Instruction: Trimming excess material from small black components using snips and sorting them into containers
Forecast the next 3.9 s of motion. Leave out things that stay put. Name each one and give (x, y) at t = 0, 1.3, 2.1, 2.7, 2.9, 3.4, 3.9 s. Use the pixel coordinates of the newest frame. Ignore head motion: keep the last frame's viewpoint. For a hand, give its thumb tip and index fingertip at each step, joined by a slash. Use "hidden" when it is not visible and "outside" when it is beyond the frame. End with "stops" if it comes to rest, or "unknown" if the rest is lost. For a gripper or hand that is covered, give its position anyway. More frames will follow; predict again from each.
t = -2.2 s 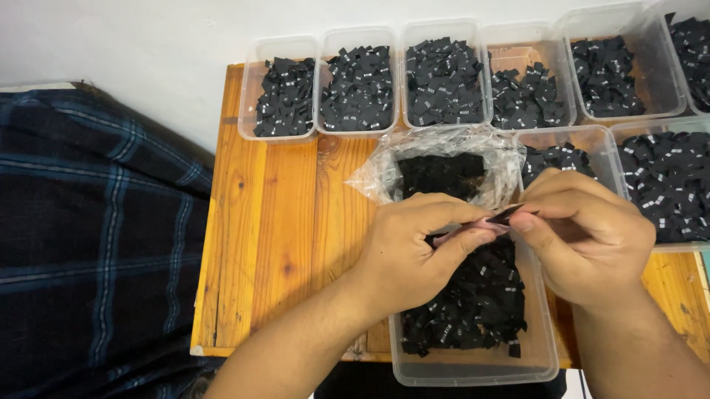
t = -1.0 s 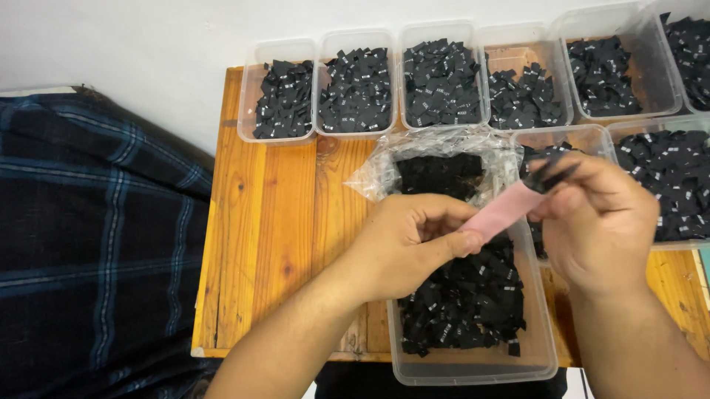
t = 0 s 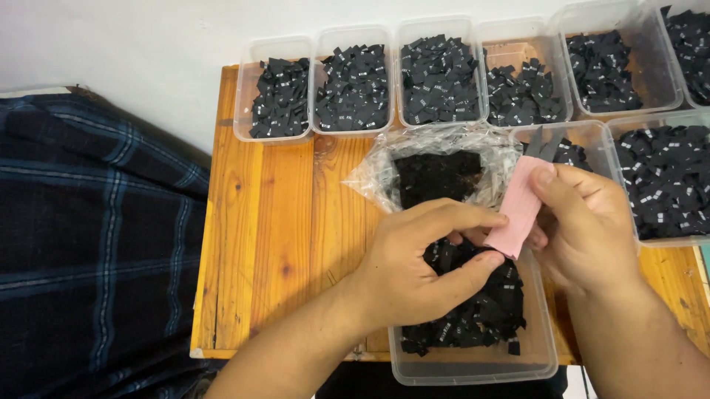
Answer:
thread snips with pink sleeve: (521, 197) (473, 186) (472, 194) (473, 193) (476, 192) (458, 191) (509, 218)
left hand: (494, 250)/(503, 223) (477, 226)/(488, 222) (461, 217)/(462, 228) (463, 216)/(466, 229) (466, 221)/(468, 224) (459, 211)/(461, 195) (486, 239)/(495, 216)
right hand: (540, 171)/(538, 209) (494, 215)/(484, 198) (482, 225)/(474, 201) (484, 228)/(478, 201) (485, 228)/(482, 198) (484, 239)/(486, 205) (504, 217)/(481, 208)

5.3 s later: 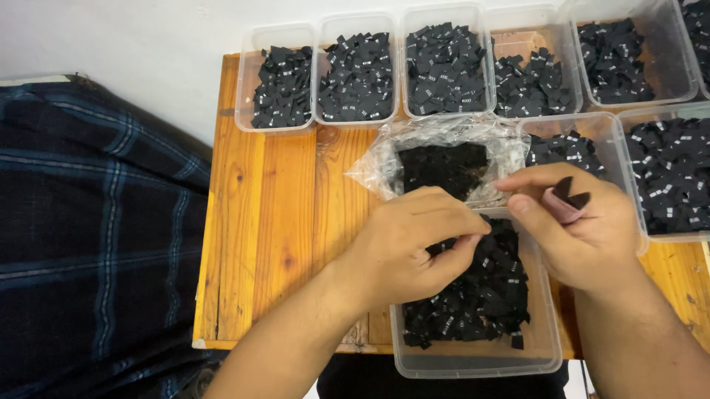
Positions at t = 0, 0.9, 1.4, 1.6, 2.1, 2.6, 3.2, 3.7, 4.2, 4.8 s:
thread snips with pink sleeve: (562, 206) (567, 212) (553, 219) (566, 211) (566, 210) (557, 214) (556, 211) (565, 208) (559, 211) (569, 205)
left hand: (481, 234)/(489, 238) (488, 239)/(486, 208) (487, 238)/(483, 212) (486, 237)/(483, 207) (489, 231)/(481, 232) (487, 231)/(482, 230) (484, 227)/(487, 196) (484, 224)/(488, 204) (485, 228)/(485, 206) (476, 217)/(472, 183)
right hand: (515, 196)/(507, 183) (506, 214)/(507, 212) (497, 223)/(496, 220) (507, 211)/(510, 215) (506, 210)/(507, 215) (503, 216)/(498, 210) (499, 211)/(501, 213) (505, 208)/(505, 210) (501, 208)/(500, 212) (509, 202)/(509, 206)

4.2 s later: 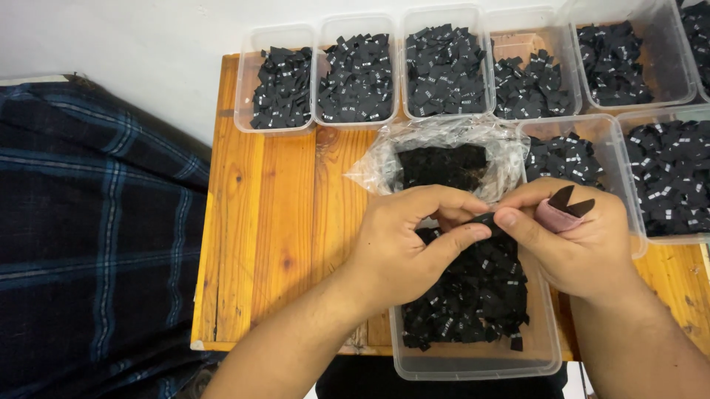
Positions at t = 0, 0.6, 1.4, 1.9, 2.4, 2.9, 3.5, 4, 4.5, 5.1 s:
thread snips with pink sleeve: (559, 214) (569, 208) (552, 218) (536, 218) (511, 221) (509, 226) (513, 227) stops
small black fabric label: (485, 219) (491, 214) (480, 222) (466, 201) (467, 206) (469, 208) (470, 213) (471, 216) stops
left hand: (486, 231)/(486, 209) (477, 220)/(473, 186) (484, 229)/(486, 210) (461, 208)/(466, 197) (461, 213)/(466, 207) (464, 213)/(467, 214) (464, 218)/(468, 216) (465, 219)/(470, 214) (464, 222)/(467, 226) (461, 219)/(463, 220)
right hand: (501, 211)/(500, 215) (509, 205)/(509, 209) (498, 217)/(497, 222) (561, 215)/(490, 201) (498, 227)/(477, 201) (490, 237)/(479, 212) (492, 236)/(483, 214) (499, 232)/(487, 217) (496, 245)/(485, 226) (496, 238)/(488, 222)

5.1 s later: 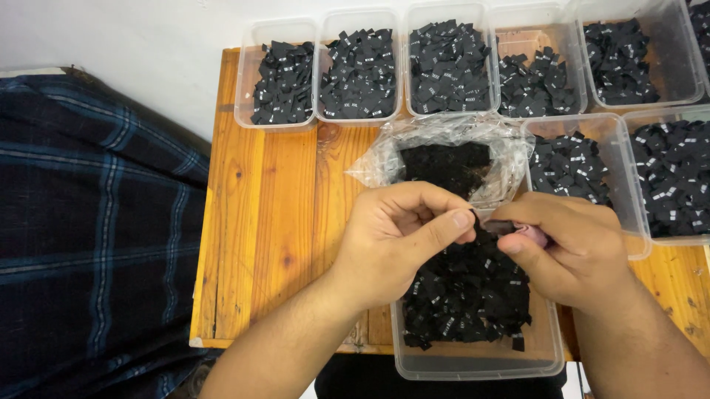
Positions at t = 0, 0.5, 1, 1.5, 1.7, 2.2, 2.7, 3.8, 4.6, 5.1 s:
left hand: (468, 218)/(469, 220) (469, 217)/(472, 212) (472, 222)/(477, 215) (472, 224)/(477, 220) (473, 225)/(476, 226) (470, 225)/(473, 227) (467, 212)/(469, 203) (469, 219)/(472, 213) (465, 215)/(465, 206) (467, 214)/(471, 211)

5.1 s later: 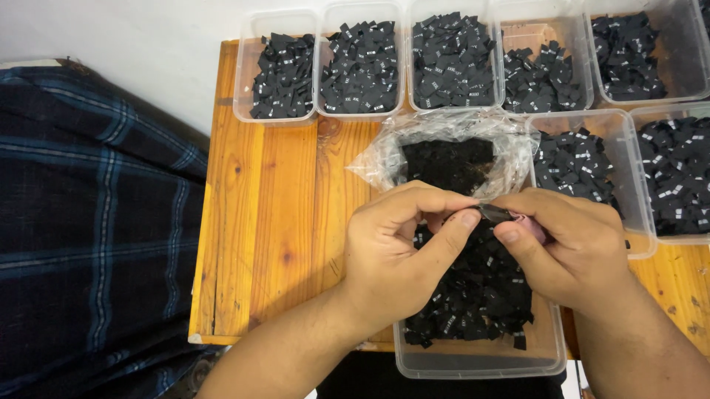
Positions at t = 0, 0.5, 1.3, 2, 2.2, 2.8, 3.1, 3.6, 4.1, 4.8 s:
thread snips with pink sleeve: (521, 222) (521, 222) (522, 222) (523, 222) (522, 222) (519, 226) (518, 227) (512, 227) (510, 229) (503, 222)
small black fabric label: (475, 207) (474, 207) (477, 208) (477, 208) (478, 210) (480, 217) (481, 218) (480, 218) (479, 221) (473, 213)
left hand: (472, 212)/(475, 209) (474, 213)/(477, 207) (474, 215)/(478, 212) (473, 213)/(477, 209) (476, 217)/(482, 211) (479, 222)/(481, 216) (479, 222)/(481, 219) (478, 224)/(481, 221) (477, 226)/(480, 226) (471, 219)/(474, 222)
right hand: (502, 225)/(492, 208) (500, 226)/(490, 209) (502, 229)/(491, 209) (502, 225)/(494, 208) (503, 229)/(493, 210) (504, 236)/(492, 212) (505, 235)/(495, 215) (507, 237)/(491, 221) (505, 241)/(491, 223) (501, 232)/(488, 219)

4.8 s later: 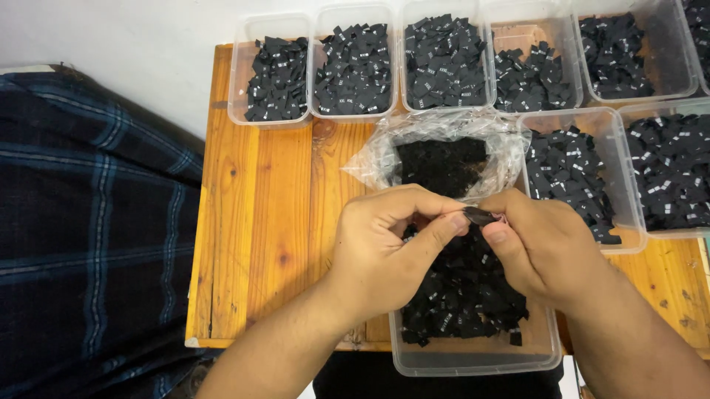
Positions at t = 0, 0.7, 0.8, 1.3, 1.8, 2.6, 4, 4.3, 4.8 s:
thread snips with pink sleeve: (496, 219) (489, 214) (485, 213) (476, 194) (520, 207) (490, 216) stops
small black fabric label: (465, 211) (460, 206) (456, 205) (453, 192) (466, 194) (462, 204) (463, 208) stops
left hand: (463, 216)/(466, 219) (459, 213)/(461, 218) (457, 211)/(459, 215) (450, 198)/(450, 194) (463, 205)/(465, 190) (461, 212)/(463, 212) stops
right hand: (494, 229)/(481, 216) (486, 223)/(478, 216) (484, 220)/(479, 217) (482, 201)/(487, 209) (503, 211)/(483, 198) (486, 228)/(471, 214) (488, 228)/(473, 215) stops

